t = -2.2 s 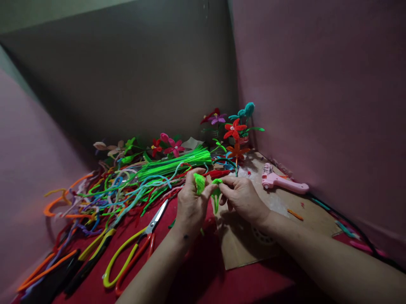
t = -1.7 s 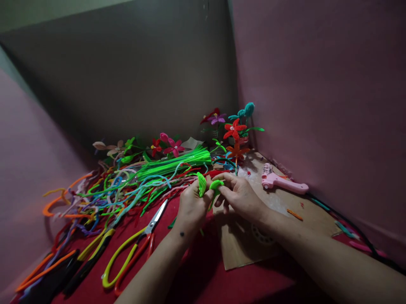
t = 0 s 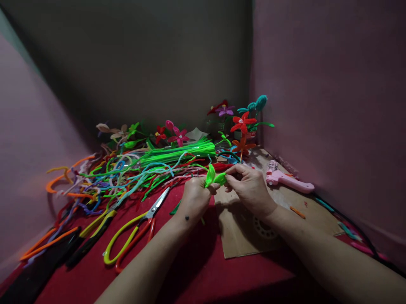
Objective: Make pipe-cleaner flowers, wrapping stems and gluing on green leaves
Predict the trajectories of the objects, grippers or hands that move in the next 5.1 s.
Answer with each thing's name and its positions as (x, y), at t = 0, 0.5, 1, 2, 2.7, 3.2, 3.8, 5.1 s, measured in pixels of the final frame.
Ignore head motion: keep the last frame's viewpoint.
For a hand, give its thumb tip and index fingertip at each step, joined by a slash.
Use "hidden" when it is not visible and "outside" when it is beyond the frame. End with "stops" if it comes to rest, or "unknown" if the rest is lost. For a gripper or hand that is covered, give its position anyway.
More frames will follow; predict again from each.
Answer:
green pipe-cleaner leaf: (210, 175) (210, 174) (209, 172) (206, 169) (221, 174) (211, 169) (216, 173) (204, 173)
green pipe-cleaner leaf: (220, 178) (220, 179) (222, 185) (222, 186) (229, 192) (229, 192) (227, 195) (226, 196)
left hand: (218, 184)/(220, 192) (217, 182)/(215, 192) (218, 188)/(219, 180) (210, 179)/(212, 183) (228, 183)/(227, 196) (220, 176)/(219, 182) (224, 183)/(224, 185) (210, 186)/(215, 184)
right hand: (227, 176)/(222, 178) (228, 178)/(222, 182) (228, 180)/(226, 177) (231, 182)/(222, 177) (224, 173)/(218, 174) (244, 152)/(241, 145) (229, 185)/(226, 187) (232, 174)/(225, 175)

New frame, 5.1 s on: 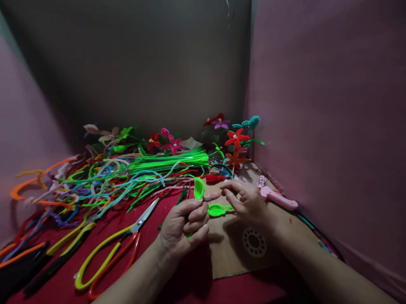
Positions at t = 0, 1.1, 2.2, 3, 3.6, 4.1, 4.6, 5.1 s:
green pipe-cleaner leaf: (199, 189) (208, 192) (196, 185) (188, 187) stops
pink hot glue gun: (269, 193) (263, 189) (235, 159) (229, 181) (228, 186) stops
left hand: (204, 202)/(209, 201) (211, 202)/(214, 203) (198, 190)/(202, 199) (197, 192)/(197, 200) stops
right hand: (225, 191)/(218, 191) (270, 187)/(263, 180) (241, 163)/(230, 159) (228, 191)/(224, 197) (224, 197)/(225, 205) (223, 198)/(223, 203) (223, 198)/(220, 201) (222, 200)/(217, 197)

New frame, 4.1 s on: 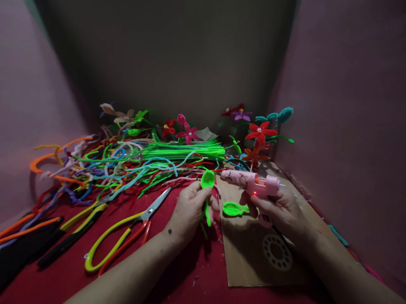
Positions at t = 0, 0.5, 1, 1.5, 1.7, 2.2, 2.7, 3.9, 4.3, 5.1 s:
right hand: (248, 197)/(246, 203) (249, 198)/(243, 200) (249, 199)/(240, 196) (249, 199)/(243, 202) (250, 199)/(246, 202) (250, 199)/(247, 204) (249, 189)/(244, 194) (246, 198)/(244, 195) (245, 200)/(243, 197) (246, 200)/(246, 198)

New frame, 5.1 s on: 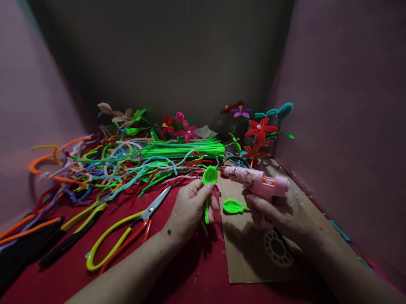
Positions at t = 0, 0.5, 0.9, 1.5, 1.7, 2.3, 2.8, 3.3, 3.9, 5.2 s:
right hand: (246, 197)/(246, 195) (245, 199)/(245, 197) (244, 200)/(237, 191) (246, 200)/(238, 190) (245, 198)/(235, 185) (243, 199)/(233, 180) (244, 199)/(233, 177) unknown

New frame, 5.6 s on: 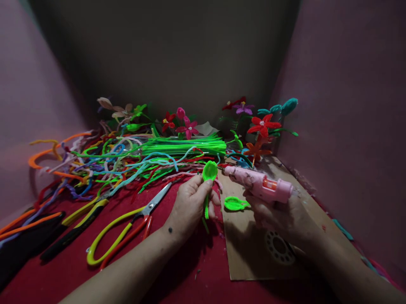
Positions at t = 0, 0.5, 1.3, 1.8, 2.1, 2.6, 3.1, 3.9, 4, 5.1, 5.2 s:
pink hot glue gun: (263, 185) (261, 187) (259, 188) (257, 189) (259, 188) (257, 190) (256, 192) (256, 194) (258, 193) (258, 194) (261, 192)
left hand: (215, 180)/(215, 190) (215, 179)/(218, 182) (213, 178)/(217, 183) (212, 176)/(215, 185) (213, 176)/(213, 184) (210, 177)/(214, 186) stops
right hand: (246, 196)/(232, 171) (244, 196)/(230, 172) (242, 200)/(228, 175) (243, 203)/(227, 176) (243, 200)/(229, 173) (243, 203)/(226, 178) (243, 207)/(225, 181) (244, 207)/(227, 180) (245, 206)/(227, 180) stops

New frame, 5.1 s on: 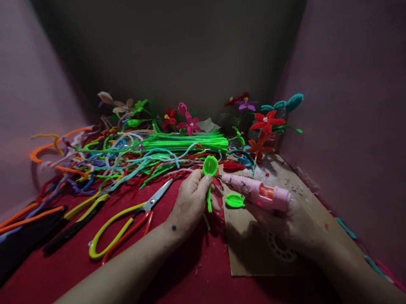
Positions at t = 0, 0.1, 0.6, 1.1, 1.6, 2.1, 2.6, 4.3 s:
pink hot glue gun: (260, 192) (264, 189) (265, 187) (267, 186) (268, 186) (268, 186) (267, 187) (271, 187)
right hand: (248, 205)/(231, 179) (249, 202)/(232, 177) (248, 199)/(234, 173) (249, 196)/(235, 169) (249, 196)/(237, 169) (250, 198)/(237, 169) (251, 199)/(237, 169) (252, 195)/(238, 169)

